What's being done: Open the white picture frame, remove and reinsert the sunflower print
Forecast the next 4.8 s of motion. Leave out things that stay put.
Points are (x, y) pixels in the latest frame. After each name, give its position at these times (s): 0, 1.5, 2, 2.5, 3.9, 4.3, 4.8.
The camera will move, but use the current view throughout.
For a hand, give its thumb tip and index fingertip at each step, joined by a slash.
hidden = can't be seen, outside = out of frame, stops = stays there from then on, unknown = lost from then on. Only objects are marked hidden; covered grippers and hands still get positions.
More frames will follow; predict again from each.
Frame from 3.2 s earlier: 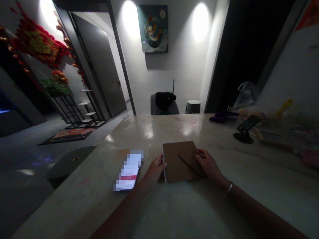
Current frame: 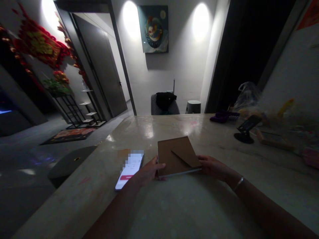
white picture frame: (177, 157) (176, 163) (181, 169) (179, 168) (180, 163) stops
brown backing board with stand: (177, 155) (176, 163) (181, 169) (179, 167) (180, 162) stops
left hand: (166, 164)/(167, 156) (162, 156)/(162, 155) (165, 157)/(166, 156) (163, 160)/(165, 151) (163, 163)/(165, 155) (161, 157)/(161, 143) (161, 165)/(166, 150)
right hand: (196, 163)/(188, 159) (194, 160)/(192, 161) (195, 157)/(193, 157) (188, 175)/(185, 161) (195, 159)/(191, 151) (202, 154)/(201, 138) (200, 160)/(195, 145)

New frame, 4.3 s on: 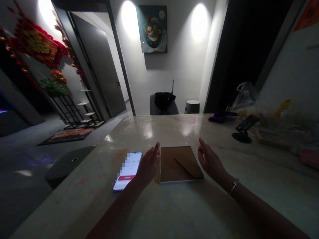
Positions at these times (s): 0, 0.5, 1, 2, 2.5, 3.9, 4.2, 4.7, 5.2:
white picture frame: (179, 164) (179, 164) (179, 164) (192, 155) (179, 160) (177, 167) (177, 167) (177, 167) (178, 162)
brown backing board with stand: (179, 163) (179, 163) (179, 163) (171, 175) (167, 182) hidden hidden hidden hidden
left hand: (159, 157)/(159, 143) (159, 165)/(164, 150) (164, 160)/(161, 166) (165, 158)/(167, 155) (162, 162)/(159, 154) (153, 150)/(159, 164) (155, 151)/(160, 166) (155, 151)/(160, 165) (152, 148)/(159, 160)
right hand: (200, 154)/(199, 138) (198, 160)/(194, 145) (189, 171)/(185, 156) (191, 162)/(186, 157) (191, 164)/(188, 167) (202, 148)/(199, 164) (199, 150)/(196, 166) (191, 155)/(192, 167) (182, 181)/(179, 178)

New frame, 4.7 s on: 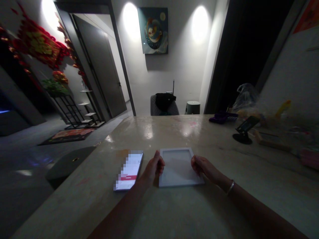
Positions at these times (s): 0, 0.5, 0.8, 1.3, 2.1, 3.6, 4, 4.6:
white picture frame: (179, 167) (181, 163) (182, 149) (189, 150) (178, 157) (176, 167) (175, 172) (177, 170)
brown backing board with stand: hidden hidden (168, 161) (186, 151) (178, 155) (176, 165) (175, 170) (177, 169)
left hand: (158, 152)/(163, 165) (156, 149)/(161, 160) (155, 150)/(161, 156) (164, 155)/(166, 158) (163, 157)/(166, 155) (159, 151)/(163, 151) (156, 150)/(159, 149) (156, 150)/(159, 151)
right hand: (193, 156)/(193, 167) (184, 181)/(181, 178) (189, 166)/(189, 166) (190, 165)/(188, 160) (199, 163)/(194, 157) (190, 171)/(186, 162) (187, 177)/(183, 164) (188, 173)/(184, 163)

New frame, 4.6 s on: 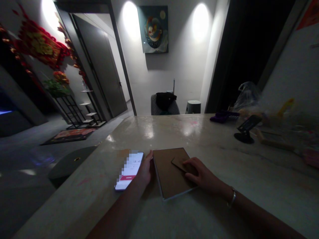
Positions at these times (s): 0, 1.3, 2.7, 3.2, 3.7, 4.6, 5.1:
white picture frame: (175, 173) (176, 176) (170, 174) (174, 174) (178, 171) (178, 171) (184, 171)
brown backing board with stand: (175, 171) (176, 167) (196, 147) (201, 154) (206, 150) stops
sunflower print: hidden (172, 190) (171, 173) (174, 172) (178, 170) (180, 165) (181, 167)
left hand: (155, 151)/(158, 152) (165, 159)/(164, 154) (153, 163)/(152, 154) (156, 164)/(157, 153) (161, 157)/(163, 156) (174, 160)/(167, 153) (178, 164)/(170, 153)
right hand: (187, 176)/(184, 165) (188, 170)/(186, 162) (207, 152)/(203, 144) (197, 162)/(196, 156) (190, 169)/(187, 163) (179, 170)/(177, 162) (173, 188)/(176, 157)

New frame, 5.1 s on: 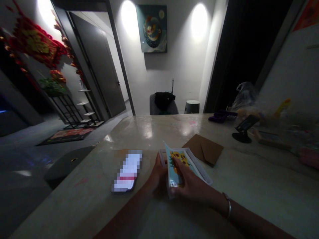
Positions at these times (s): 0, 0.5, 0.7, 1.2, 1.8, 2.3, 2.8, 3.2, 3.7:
white picture frame: (183, 171) (178, 173) (178, 174) (178, 174) (178, 174) (192, 173) (191, 173) (188, 171) (185, 167)
sunflower print: (180, 167) (182, 157) (192, 153) (186, 154) (176, 162) (179, 165) (185, 167) (186, 169) (186, 169)
left hand: (177, 164)/(169, 153) (166, 162)/(156, 152) (164, 161)/(160, 153) (164, 159)/(162, 154) (163, 155)/(166, 155) (163, 158)/(165, 157) (166, 161)/(167, 161) (166, 165)/(164, 152) (163, 161)/(164, 152)
right hand: (172, 188)/(175, 157) (185, 162)/(180, 160) (195, 153)/(190, 154) (198, 154)/(192, 150) (188, 173)/(178, 165) (178, 183)/(172, 177) (180, 181)/(176, 181) (180, 183)/(177, 181) (180, 184)/(177, 181)

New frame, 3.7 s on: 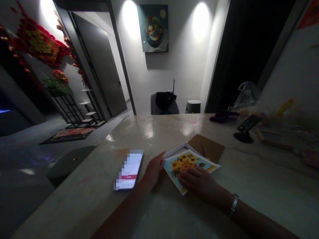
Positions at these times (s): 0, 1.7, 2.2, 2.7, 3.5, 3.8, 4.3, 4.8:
white picture frame: (187, 167) (187, 171) (187, 171) (187, 171) (185, 175) stops
sunflower print: (188, 169) (189, 155) (182, 166) (182, 166) (183, 169) (184, 169) (182, 167) (182, 170)
left hand: (165, 160)/(166, 152) (164, 162)/(166, 160) (163, 164)/(167, 159) unknown

